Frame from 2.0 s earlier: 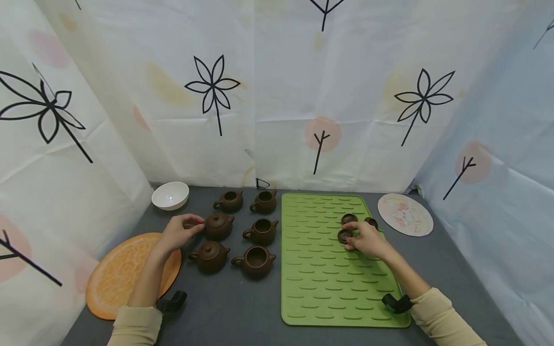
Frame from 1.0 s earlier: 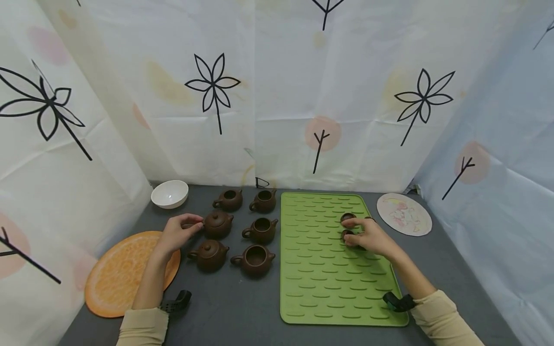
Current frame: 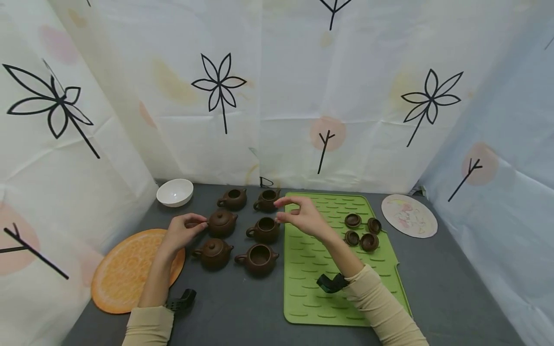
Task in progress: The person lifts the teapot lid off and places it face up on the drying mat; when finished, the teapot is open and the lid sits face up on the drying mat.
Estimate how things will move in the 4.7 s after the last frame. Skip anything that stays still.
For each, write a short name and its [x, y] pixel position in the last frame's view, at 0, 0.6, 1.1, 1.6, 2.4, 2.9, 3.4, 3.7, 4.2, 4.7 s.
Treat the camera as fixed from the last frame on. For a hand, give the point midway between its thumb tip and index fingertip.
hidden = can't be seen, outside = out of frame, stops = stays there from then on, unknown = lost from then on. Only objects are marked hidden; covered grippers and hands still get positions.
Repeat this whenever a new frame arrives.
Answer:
brown clay teapot lid: [221, 217] [221, 217] [219, 218] [220, 217] [235, 206] [279, 205] [310, 214] [323, 210] [335, 207] [334, 216]
right hand: [274, 212] [228, 210] [217, 214] [216, 216] [238, 206] [281, 204] [309, 208] [322, 205] [334, 206] [335, 213]

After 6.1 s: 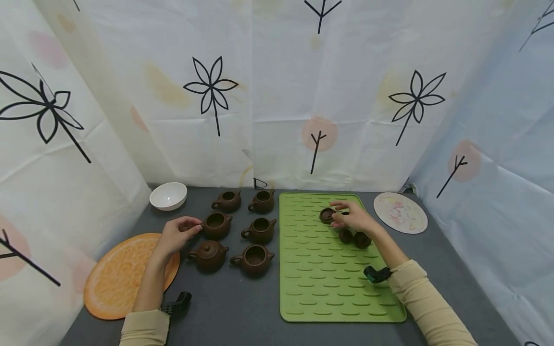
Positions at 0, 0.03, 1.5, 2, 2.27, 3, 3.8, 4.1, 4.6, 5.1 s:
brown clay teapot lid: [208, 249] [208, 249] [208, 249] [208, 249] [208, 249] [206, 250] [220, 245] [240, 239] [280, 229] [316, 227]
left hand: [199, 226] [199, 226] [191, 251] stops
right hand: [331, 210] [331, 210] [266, 220] [225, 233] [210, 241] [201, 250] [218, 244] [237, 235] [278, 225] [312, 227]

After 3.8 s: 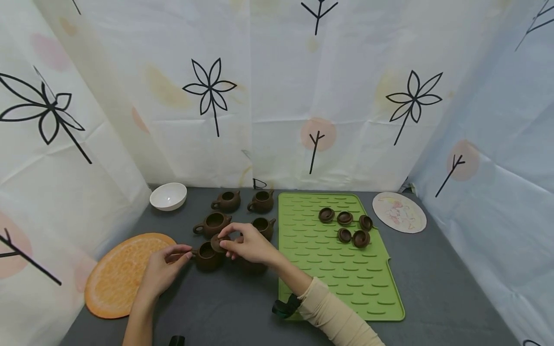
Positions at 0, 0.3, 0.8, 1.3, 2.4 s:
brown clay teapot lid: [219, 244] [239, 238] [279, 229] [315, 227] [327, 231]
right hand: [217, 244] [236, 235] [277, 224] [310, 226] [326, 230]

